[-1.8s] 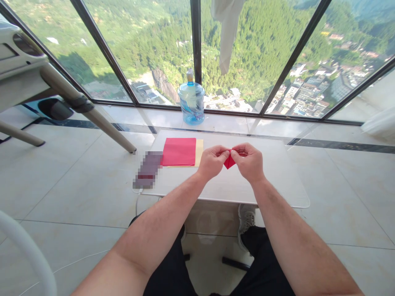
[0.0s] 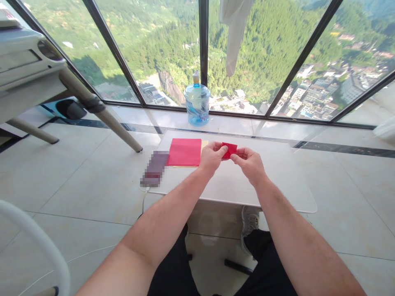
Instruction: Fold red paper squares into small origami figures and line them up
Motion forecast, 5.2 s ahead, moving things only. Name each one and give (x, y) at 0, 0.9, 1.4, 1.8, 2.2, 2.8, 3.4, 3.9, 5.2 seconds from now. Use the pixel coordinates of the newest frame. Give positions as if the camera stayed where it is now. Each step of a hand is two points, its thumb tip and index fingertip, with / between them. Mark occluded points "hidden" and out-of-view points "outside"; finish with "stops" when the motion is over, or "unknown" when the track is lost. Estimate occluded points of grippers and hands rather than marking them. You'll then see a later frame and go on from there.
small folded red paper: (229, 150) (232, 155) (233, 156) (231, 159) (237, 155) (235, 155) (237, 157) (240, 154) (233, 152)
left hand: (229, 146)/(225, 147) (238, 155)/(234, 154) (235, 149)/(232, 154) (233, 149)/(228, 154) (236, 158)/(232, 161) (238, 156)/(234, 159) (240, 158)/(237, 159) (240, 157)/(232, 162) (232, 154)/(230, 149)
right hand: (231, 155)/(233, 153) (235, 152)/(234, 152) (237, 151)/(238, 155) (235, 153)/(237, 158) (240, 150)/(242, 156) (235, 151)/(238, 156) (243, 145)/(242, 155) (240, 149)/(243, 156) (237, 154)/(236, 158)

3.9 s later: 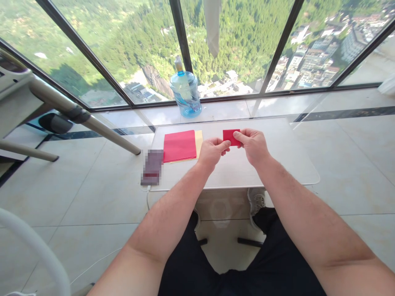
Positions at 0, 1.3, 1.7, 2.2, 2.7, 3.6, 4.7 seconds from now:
small folded red paper: (232, 138) (226, 137) (226, 142) (227, 140) (227, 136) (223, 136) (223, 135)
left hand: (233, 141)/(226, 148) (224, 139)/(222, 135) (228, 142)/(224, 141) (225, 143)/(225, 137) (225, 142)/(223, 139) (228, 141)/(222, 135) (225, 137)/(220, 133)
right hand: (232, 132)/(236, 139) (229, 138)/(230, 142) (226, 141)/(229, 141) (229, 140)/(229, 140) (233, 140)/(232, 137) (228, 141)/(229, 139) (229, 137)/(228, 140)

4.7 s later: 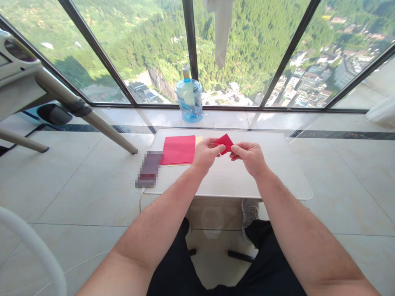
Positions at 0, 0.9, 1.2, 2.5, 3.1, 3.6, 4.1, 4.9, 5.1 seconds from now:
left hand: (227, 146)/(222, 142) (226, 144)/(222, 149) (226, 144)/(223, 149) (226, 146)/(223, 150) (225, 145)/(223, 150) (225, 145)/(221, 149) (225, 145)/(221, 148) (221, 140)/(223, 145) (227, 149)/(230, 144)

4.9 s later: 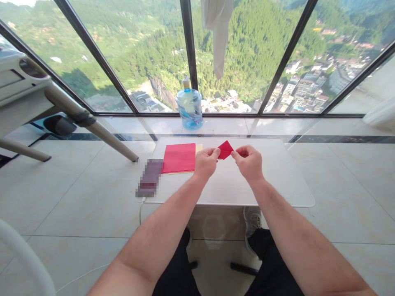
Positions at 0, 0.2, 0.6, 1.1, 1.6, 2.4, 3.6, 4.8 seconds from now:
small folded red paper: (225, 150) (224, 152) (225, 153) (227, 156) stops
left hand: (221, 148)/(223, 153) (227, 157)/(229, 151) (221, 154)/(220, 146) (224, 157)/(224, 155) (224, 156)/(222, 153) (225, 152)/(222, 151) (226, 155)/(223, 153) (224, 155)/(226, 155)
right hand: (231, 152)/(234, 154) (225, 154)/(225, 153) (231, 156)/(230, 156) (227, 157)/(227, 158) (230, 157)/(227, 153) (229, 155)/(228, 151) (228, 157)/(229, 154) (230, 156)/(231, 157)

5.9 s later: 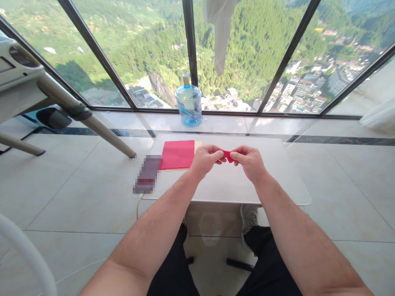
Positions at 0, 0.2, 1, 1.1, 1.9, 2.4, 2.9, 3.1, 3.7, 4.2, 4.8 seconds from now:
right hand: (230, 154)/(231, 155) (228, 156)/(229, 157) (226, 156)/(227, 158) (225, 155)/(226, 155) (228, 152)/(228, 154) (228, 152)/(228, 155) (229, 152)/(230, 156) (229, 152)/(229, 157) (230, 153)/(231, 157) (225, 156)/(225, 156) (221, 158)/(224, 159)

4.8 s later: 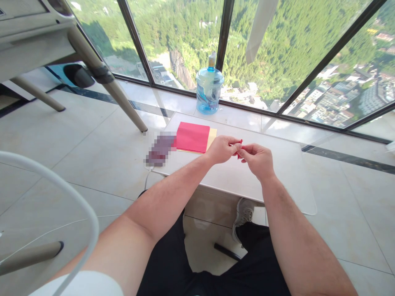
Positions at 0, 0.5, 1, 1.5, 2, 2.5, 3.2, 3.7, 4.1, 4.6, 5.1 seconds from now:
left hand: (242, 146)/(243, 148) (240, 152)/(247, 152) (240, 152)/(248, 147) (238, 150)/(247, 146) (241, 151)/(248, 145) (242, 150)/(246, 145) (244, 148)/(247, 141) (245, 140)/(244, 143) (245, 146)/(244, 141) (247, 151)/(244, 143) (248, 153)/(244, 147)
right hand: (237, 148)/(239, 150) (242, 149)/(240, 148) (245, 148)/(243, 149) (244, 149)/(243, 149) (245, 148)/(246, 149) (244, 149)/(241, 146) (244, 144)/(244, 143) (244, 146)/(244, 145) (245, 145)/(245, 142) (243, 146)/(242, 145) (245, 145)/(246, 148)

